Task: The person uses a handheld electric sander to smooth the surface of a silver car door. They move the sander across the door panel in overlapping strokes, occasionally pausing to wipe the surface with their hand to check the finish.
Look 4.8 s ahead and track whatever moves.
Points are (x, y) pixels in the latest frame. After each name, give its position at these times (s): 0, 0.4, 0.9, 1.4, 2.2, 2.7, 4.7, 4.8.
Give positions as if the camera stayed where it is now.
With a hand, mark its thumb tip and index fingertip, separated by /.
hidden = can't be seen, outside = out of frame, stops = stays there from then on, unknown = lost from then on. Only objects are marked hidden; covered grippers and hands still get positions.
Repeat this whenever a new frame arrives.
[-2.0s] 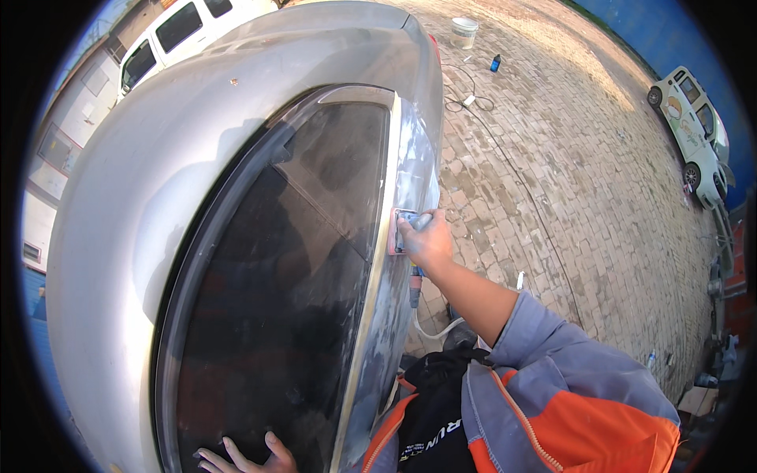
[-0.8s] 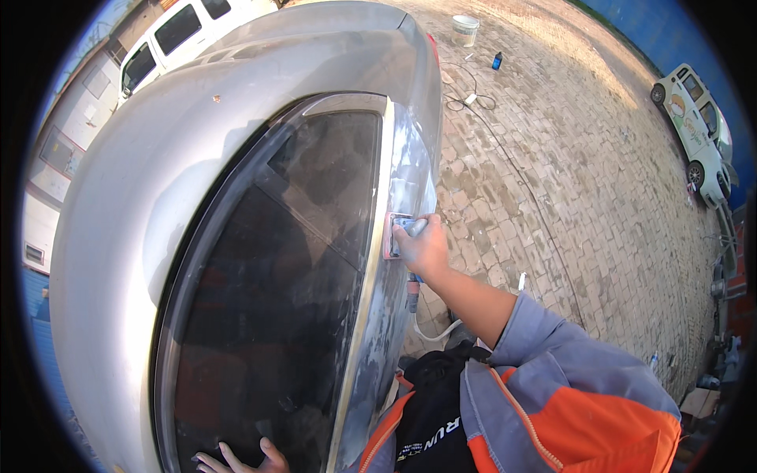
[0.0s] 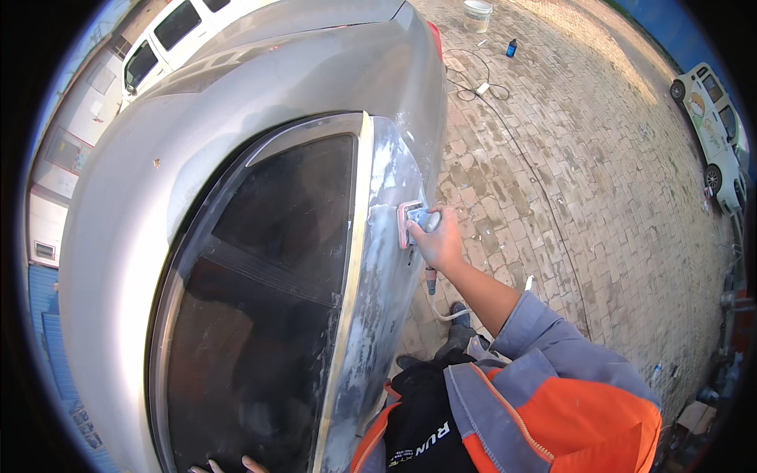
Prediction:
blue handheld sander: (416, 223) (415, 232) (416, 236) (408, 154) (417, 203) (408, 257) (408, 226) (415, 208)
left hand: (245, 453)/(207, 458) (237, 457)/(202, 462) (235, 457)/(199, 464) stops
right hand: (410, 227)/(432, 214) (408, 241)/(429, 225) (410, 239)/(428, 225) (401, 164)/(418, 151) (410, 214)/(429, 198) (403, 270)/(420, 248) (400, 246)/(419, 225) (407, 222)/(428, 204)

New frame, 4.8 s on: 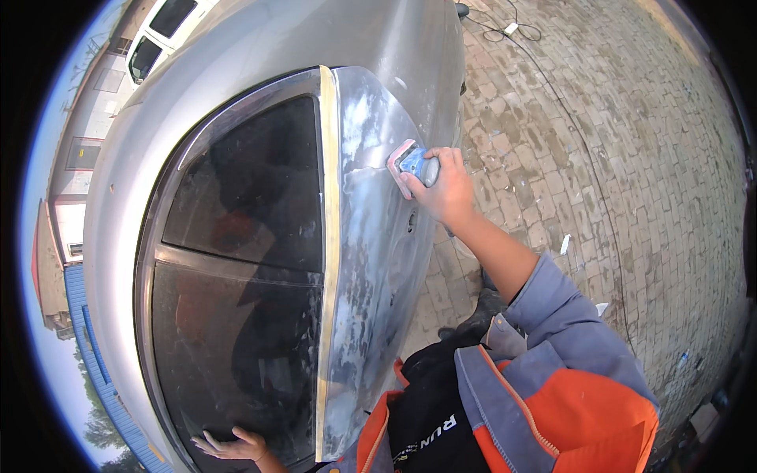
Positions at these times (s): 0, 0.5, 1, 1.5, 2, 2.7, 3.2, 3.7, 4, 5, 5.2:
blue handheld sander: (414, 166) (378, 290) (441, 357) (526, 450) (521, 471) (498, 452) (479, 422) (504, 432) (538, 461) outside outside
pale yellow sanding sheet: hidden hidden (428, 324) (521, 399) (509, 438) (507, 443) (557, 356) (557, 356) (557, 356) hidden hidden
off-white sanding sheet: hidden hidden hidden hidden (528, 367) (528, 367) (528, 367) (527, 389) (559, 440) outside (461, 472)
left hand: (231, 428)/(201, 432) (230, 423)/(199, 428) (398, 394)/(386, 374) (521, 457)/(533, 429) (534, 462)/(532, 451) (514, 443)/(509, 436) (525, 365)/(532, 356) (530, 385)/(530, 378) (561, 442)/(559, 426) outside outside/(463, 456)
right hand: (405, 182)/(430, 160) (377, 309)/(388, 287) (434, 367)/(455, 337) (558, 435)/(531, 420) (542, 463)/(524, 461) (511, 445)/(502, 444) (484, 424)/(480, 421) (508, 434)/(507, 427) (542, 463)/(543, 458) outside outside

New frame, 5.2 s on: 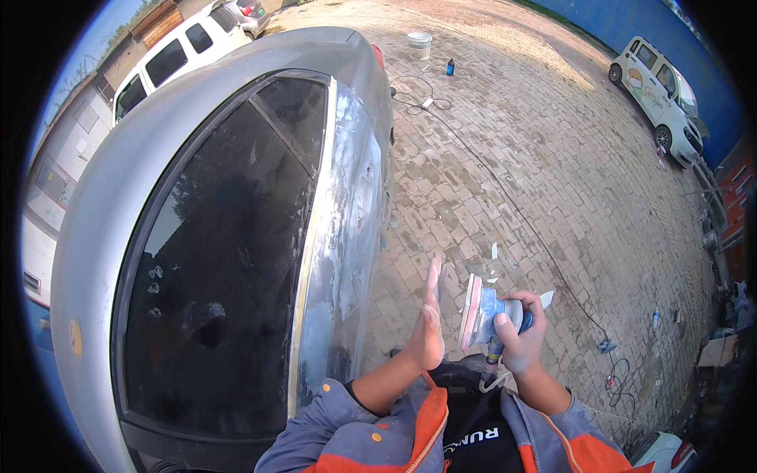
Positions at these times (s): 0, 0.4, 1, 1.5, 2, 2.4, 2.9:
blue handheld sander: (488, 316) (403, 259) (351, 192) (348, 198) (363, 174) (367, 158) (367, 175)
off-white sanding sheet: (466, 311) (381, 258) (339, 189) (337, 194) (352, 170) (356, 155) (353, 172)
left hand: (452, 313)/(455, 270) (363, 242)/(351, 222) (141, 181)/(127, 158) (142, 171)/(125, 153) (142, 152)/(124, 145) (139, 149)/(122, 147) (136, 153)/(118, 150)
right hand: (492, 318)/(507, 296) (401, 254)/(414, 236) (349, 199)/(360, 184) (348, 204)/(358, 189) (359, 182)/(372, 171) (363, 166)/(376, 155) (362, 183)/(376, 171)

